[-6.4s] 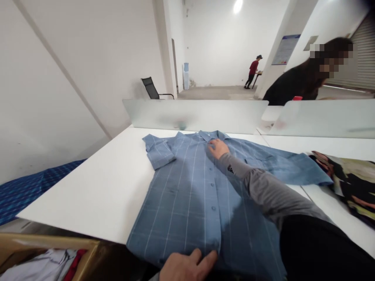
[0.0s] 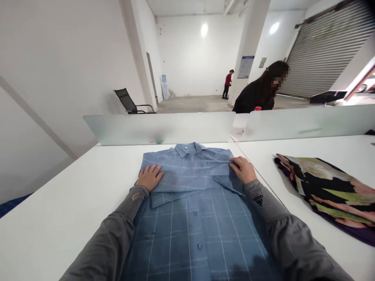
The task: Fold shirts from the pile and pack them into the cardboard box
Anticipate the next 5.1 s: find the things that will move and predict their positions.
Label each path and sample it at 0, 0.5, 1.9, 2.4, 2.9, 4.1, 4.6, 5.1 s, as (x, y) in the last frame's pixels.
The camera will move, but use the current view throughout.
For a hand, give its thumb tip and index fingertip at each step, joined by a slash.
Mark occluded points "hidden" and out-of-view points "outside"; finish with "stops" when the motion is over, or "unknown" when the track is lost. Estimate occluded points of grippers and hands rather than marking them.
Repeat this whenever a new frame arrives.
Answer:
left hand: (162, 174)/(161, 167) (156, 164)/(157, 157) (156, 187)/(153, 182) (154, 186)/(154, 181) (155, 189)/(161, 182) (135, 187)/(142, 187) (160, 180)/(160, 171) (144, 232)/(146, 213)
right hand: (231, 166)/(230, 163) (233, 164)/(230, 163) (201, 183)/(197, 178) (199, 179)/(198, 173) (197, 168)/(193, 166) (226, 170)/(218, 167) (209, 166)/(210, 159) (233, 207)/(228, 194)

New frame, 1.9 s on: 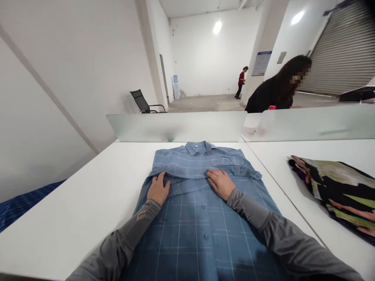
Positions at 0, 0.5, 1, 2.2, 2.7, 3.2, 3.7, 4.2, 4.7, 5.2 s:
blue checked button-up shirt: (203, 205) (203, 204) (202, 204) (202, 205) (201, 206) (201, 206) (201, 206) (199, 209) (204, 223) (212, 242)
left hand: (167, 181)/(164, 175) (165, 179)/(165, 175) (166, 182)/(171, 176) (149, 179)/(154, 180) (170, 175)/(170, 167) (156, 218)/(158, 202) outside outside outside outside
right hand: (209, 179)/(205, 174) (207, 175)/(206, 170) (205, 165)/(202, 163) (234, 168)/(226, 166) (217, 164)/(218, 158) (240, 204)/(236, 192) outside outside outside outside/(370, 246)

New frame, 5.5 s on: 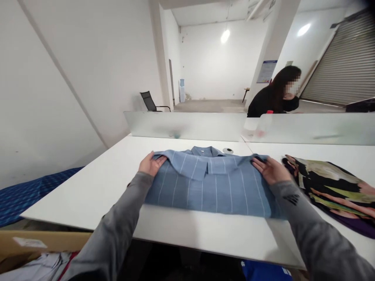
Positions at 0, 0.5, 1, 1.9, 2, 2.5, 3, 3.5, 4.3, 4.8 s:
blue checked button-up shirt: (208, 185) (207, 183) (204, 184) (204, 198) (204, 198) (205, 199) (206, 198) (206, 200) (206, 200) (201, 199)
left hand: (155, 154)/(159, 154) (186, 169)/(190, 170) (192, 156)/(190, 153) (169, 167)/(170, 161) (171, 163)/(175, 160) (179, 165)/(181, 164) (190, 169)/(193, 169) (193, 161)/(195, 163) (188, 154)/(188, 154) (163, 167)/(161, 164)
right hand: (266, 156)/(266, 160) (222, 169)/(217, 167) (215, 155)/(213, 150) (207, 184)/(204, 176) stops

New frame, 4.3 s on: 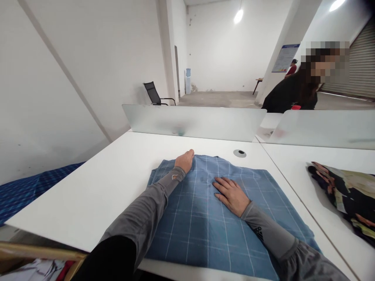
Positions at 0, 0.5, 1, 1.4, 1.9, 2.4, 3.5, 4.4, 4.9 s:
blue checked button-up shirt: (212, 211) (207, 210) (202, 212) (209, 217) (214, 215) (215, 220) (205, 218) (214, 212) (213, 204)
left hand: (193, 157)/(193, 156) (164, 171)/(162, 168) (156, 194)/(151, 200) (148, 198)/(145, 206) (136, 209)/(133, 219) (163, 200)/(167, 196) (142, 212)/(138, 215) (210, 198)/(208, 185) (209, 199)/(208, 186)
right hand: (216, 194)/(212, 184) (216, 195)/(212, 184) (231, 196)/(227, 183) (329, 249)/(322, 250) (314, 244)/(311, 248) (280, 207)/(275, 195) (206, 184)/(208, 173) (279, 211)/(269, 207) (279, 210)/(269, 205)

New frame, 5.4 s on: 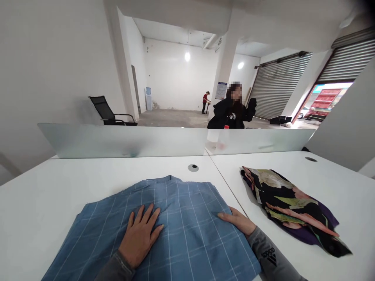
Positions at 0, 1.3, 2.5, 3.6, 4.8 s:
blue checked button-up shirt: (164, 230) (92, 280) outside hidden hidden
left hand: (161, 224)/(160, 208) outside outside unknown
right hand: (219, 213)/(213, 209) (58, 257)/(76, 230) (149, 247)/(148, 231) unknown

